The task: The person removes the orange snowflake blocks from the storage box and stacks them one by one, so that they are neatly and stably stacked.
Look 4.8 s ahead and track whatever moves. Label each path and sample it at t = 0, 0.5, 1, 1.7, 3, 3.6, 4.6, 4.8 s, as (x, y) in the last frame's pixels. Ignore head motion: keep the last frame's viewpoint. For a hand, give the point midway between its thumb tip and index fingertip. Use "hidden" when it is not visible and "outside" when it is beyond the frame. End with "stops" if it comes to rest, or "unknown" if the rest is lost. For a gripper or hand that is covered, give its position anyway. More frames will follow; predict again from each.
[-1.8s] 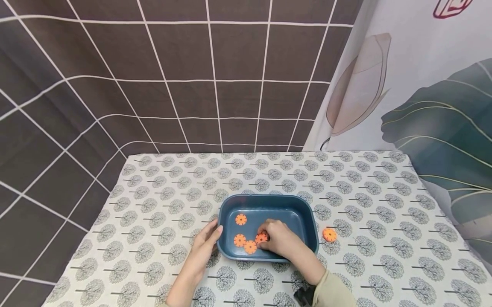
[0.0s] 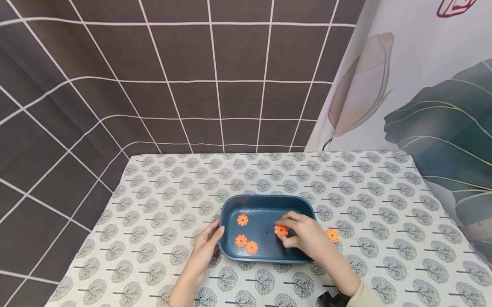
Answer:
orange snowflake block: (281, 230) (301, 224) (320, 221) (331, 228) (333, 233) stops
right hand: (281, 231) (301, 225) (320, 224) (332, 229) (334, 235) (334, 236) (336, 229) (333, 226)

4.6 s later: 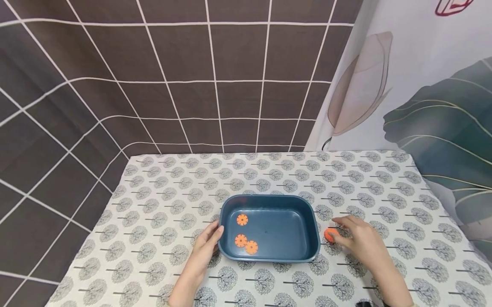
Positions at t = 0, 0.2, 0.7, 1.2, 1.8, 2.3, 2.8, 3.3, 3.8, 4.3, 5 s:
orange snowflake block: (252, 247) (252, 247) (252, 247) (252, 247) (252, 247) (252, 247) (251, 247) (250, 247) (251, 247) (252, 241) (254, 234)
right hand: (335, 229) (332, 225) (319, 222) (292, 232) (262, 237) (252, 246) (251, 249) (250, 251) (251, 250) (252, 244) (254, 237)

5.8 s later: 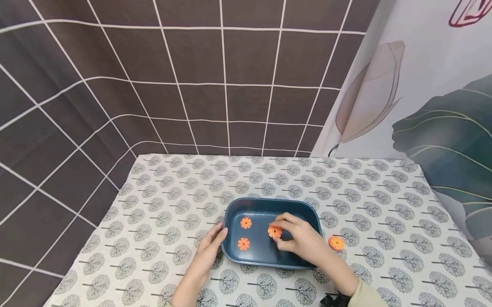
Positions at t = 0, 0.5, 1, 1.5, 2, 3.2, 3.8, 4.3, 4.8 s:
orange snowflake block: (274, 231) (291, 231) (303, 230) (312, 226) (327, 228) (339, 238) stops
right hand: (275, 235) (291, 235) (303, 234) (314, 229) (329, 229) (341, 240) stops

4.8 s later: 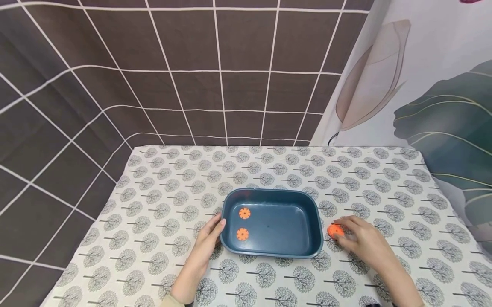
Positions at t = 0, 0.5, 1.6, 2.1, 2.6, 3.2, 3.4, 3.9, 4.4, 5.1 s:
right hand: (340, 230) (335, 219) (291, 209) (267, 212) (253, 219) (240, 230) (239, 234) (240, 236) stops

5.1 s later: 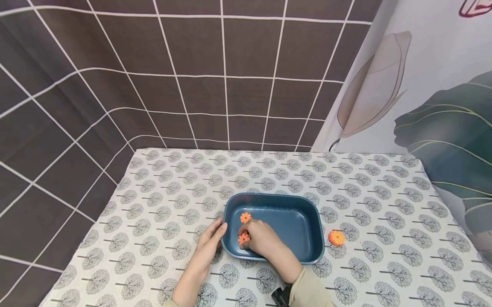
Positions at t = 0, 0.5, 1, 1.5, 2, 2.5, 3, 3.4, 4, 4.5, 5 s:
orange snowflake block: (244, 239) (243, 240) (246, 239) (252, 235) (260, 232) (282, 230) (297, 229) (310, 228) (326, 228) (334, 232) (338, 236)
right hand: (241, 243) (241, 243) (245, 244) (251, 239) (258, 235) (281, 234) (297, 231) (309, 231) (327, 231) (336, 235) (342, 239)

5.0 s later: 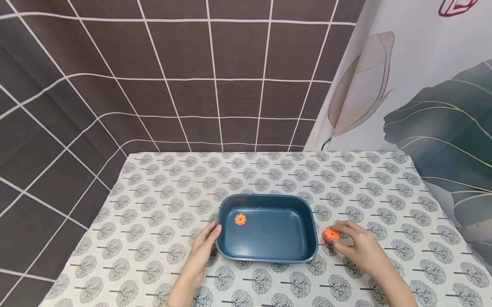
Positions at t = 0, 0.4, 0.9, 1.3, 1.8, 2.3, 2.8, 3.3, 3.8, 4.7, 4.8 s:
right hand: (335, 237) (336, 236) (335, 236) (334, 235) (335, 235) (333, 231) (333, 224) (315, 217) (292, 213) (258, 214) (255, 215)

